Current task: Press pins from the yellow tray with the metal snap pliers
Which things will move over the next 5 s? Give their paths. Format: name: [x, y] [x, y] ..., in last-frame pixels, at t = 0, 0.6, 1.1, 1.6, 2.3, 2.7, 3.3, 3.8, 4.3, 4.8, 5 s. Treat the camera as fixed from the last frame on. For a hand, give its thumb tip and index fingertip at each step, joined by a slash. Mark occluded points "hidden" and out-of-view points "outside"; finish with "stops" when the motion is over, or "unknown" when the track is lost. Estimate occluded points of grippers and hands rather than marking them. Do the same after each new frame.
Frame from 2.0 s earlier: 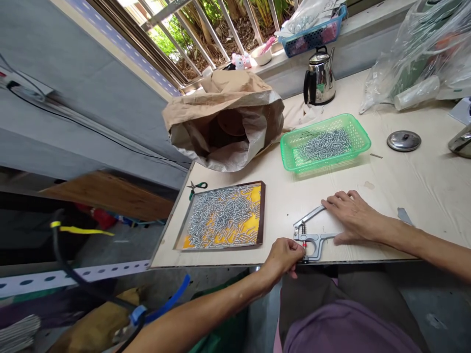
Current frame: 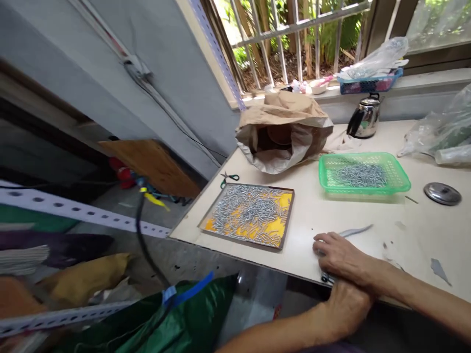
metal snap pliers: [337, 257] [329, 257] [329, 257] [329, 257] [329, 257] [327, 255] [328, 258] [326, 258] [328, 258] [348, 261] [351, 255]
small metal pin: hidden hidden [285, 195] [278, 205] [275, 221] [316, 255] [318, 265] [318, 268] [317, 266] hidden hidden
left hand: [373, 293]/[377, 284] [282, 196]/[282, 204] [286, 194]/[287, 199] [281, 206]/[279, 209] [280, 224]/[279, 223] [315, 254]/[313, 259] [326, 268]/[313, 271] [327, 270]/[313, 274] [322, 263]/[313, 268] [350, 273]/[354, 240] [356, 266]/[352, 250]

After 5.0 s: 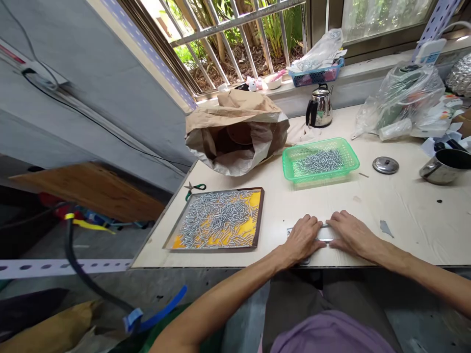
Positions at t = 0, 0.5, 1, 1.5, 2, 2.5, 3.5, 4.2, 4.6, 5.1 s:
metal snap pliers: [321, 235] [306, 229] [301, 238] [305, 239] [300, 235] [304, 234] [303, 241] [304, 243] [304, 243] [318, 237]
small metal pin: hidden hidden hidden hidden hidden [282, 230] [295, 250] [295, 254] [295, 254] hidden
left hand: [326, 243]/[322, 231] [324, 240]/[326, 231] [327, 247]/[334, 244] [295, 228]/[302, 228] [251, 208]/[254, 212] [281, 234]/[282, 230] [302, 250]/[292, 258] [303, 253]/[290, 261] [298, 252]/[290, 261] [321, 249]/[322, 221]
right hand: [332, 239]/[328, 229] [332, 237]/[328, 216] [305, 225]/[300, 228] [284, 180]/[281, 181] [308, 227]/[309, 230] [323, 234]/[323, 244] [327, 241]/[324, 251] [321, 247]/[311, 216] [324, 244]/[312, 222] [334, 248]/[325, 223]

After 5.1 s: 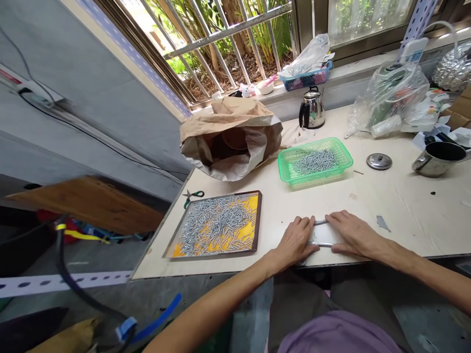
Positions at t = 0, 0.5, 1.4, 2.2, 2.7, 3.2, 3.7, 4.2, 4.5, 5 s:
metal snap pliers: [316, 236] [318, 237] [303, 235] [303, 236] [306, 234] [303, 239] [304, 242] [305, 243] [305, 243] [315, 237]
small metal pin: hidden hidden hidden hidden hidden [290, 243] [297, 252] [297, 255] [297, 255] hidden
left hand: [320, 248]/[319, 220] [325, 240]/[320, 239] [329, 249]/[333, 246] [280, 232]/[284, 234] [244, 233]/[246, 240] [292, 242]/[292, 246] [302, 251]/[297, 258] [303, 253]/[294, 261] [304, 251]/[294, 260] [321, 249]/[321, 227]
right hand: [333, 246]/[322, 222] [330, 236]/[331, 240] [316, 213]/[313, 213] [293, 160]/[292, 155] [320, 237]/[321, 242] [327, 241]/[321, 250] [323, 239]/[324, 250] [325, 248]/[312, 213] [326, 245]/[312, 216] [326, 244]/[312, 217]

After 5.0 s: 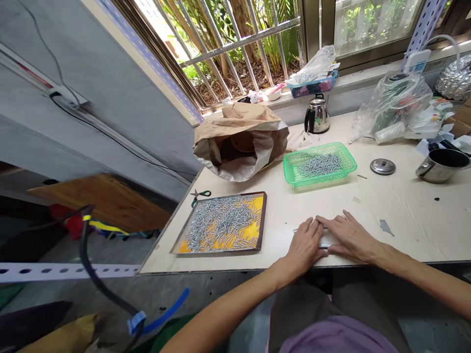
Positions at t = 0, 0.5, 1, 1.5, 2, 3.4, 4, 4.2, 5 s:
metal snap pliers: [318, 238] [324, 237] [310, 236] [306, 244] [304, 235] [308, 243] stops
left hand: [324, 251]/[324, 228] [327, 243]/[324, 238] [332, 249]/[334, 235] [343, 260]/[346, 251] [327, 252]/[327, 243] [297, 253]/[298, 257] [298, 256]/[299, 260] [299, 257]/[297, 263] [303, 255]/[296, 264]
right hand: [329, 246]/[316, 218] [333, 236]/[334, 239] [334, 226]/[329, 219] [307, 236]/[303, 239] [282, 196]/[279, 198] [334, 244]/[330, 257] [334, 244]/[329, 253] [333, 245]/[328, 253] [326, 248]/[315, 213]

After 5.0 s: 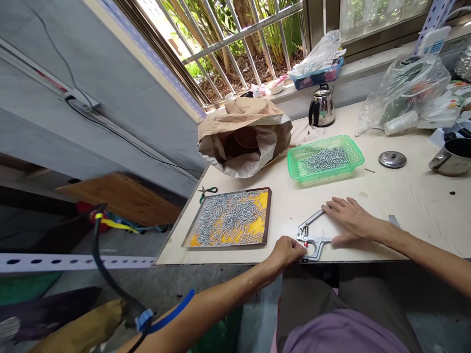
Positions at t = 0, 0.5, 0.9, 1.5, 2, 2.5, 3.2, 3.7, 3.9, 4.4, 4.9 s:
metal snap pliers: [313, 239] [313, 239] [318, 234] [329, 231] [312, 232] [311, 240] [307, 238] [310, 236] [309, 234] [309, 238] [310, 239]
small metal pin: hidden hidden hidden hidden hidden hidden hidden hidden [274, 216] [302, 244] [302, 250]
left hand: [308, 250]/[301, 258] [307, 249]/[300, 258] [321, 246]/[317, 234] [335, 235]/[328, 233] [343, 250]/[343, 232] [356, 261]/[352, 243] [257, 206]/[259, 210] [260, 205]/[263, 210] [272, 218]/[275, 218] [303, 245]/[301, 250] [306, 251]/[300, 254]
right hand: [332, 244]/[320, 208] [336, 242]/[321, 215] [336, 240]/[320, 214] [341, 229]/[342, 234] [338, 217]/[331, 210] [306, 232]/[304, 235] [307, 170]/[302, 170] [326, 237]/[328, 241] [330, 236]/[332, 245] [335, 239]/[330, 249] [329, 243]/[325, 233]

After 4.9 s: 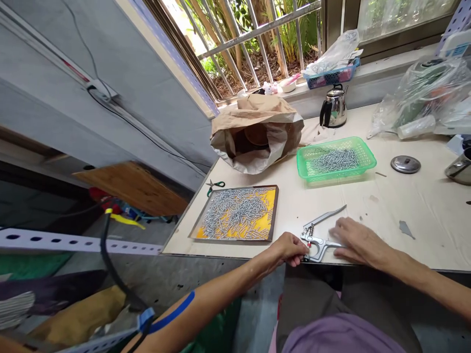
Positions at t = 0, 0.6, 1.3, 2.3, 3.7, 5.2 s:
metal snap pliers: [317, 240] [318, 241] [335, 237] [317, 237] stops
left hand: [312, 252]/[306, 255] [313, 251]/[305, 255] [336, 245]/[336, 226] [358, 259]/[356, 244] [265, 204]/[269, 210] [313, 251]/[305, 255]
right hand: [336, 246]/[333, 235] [340, 245]/[325, 218] [349, 243]/[341, 227] [334, 238]/[332, 238] [337, 239]/[336, 244] [338, 239]/[337, 247]

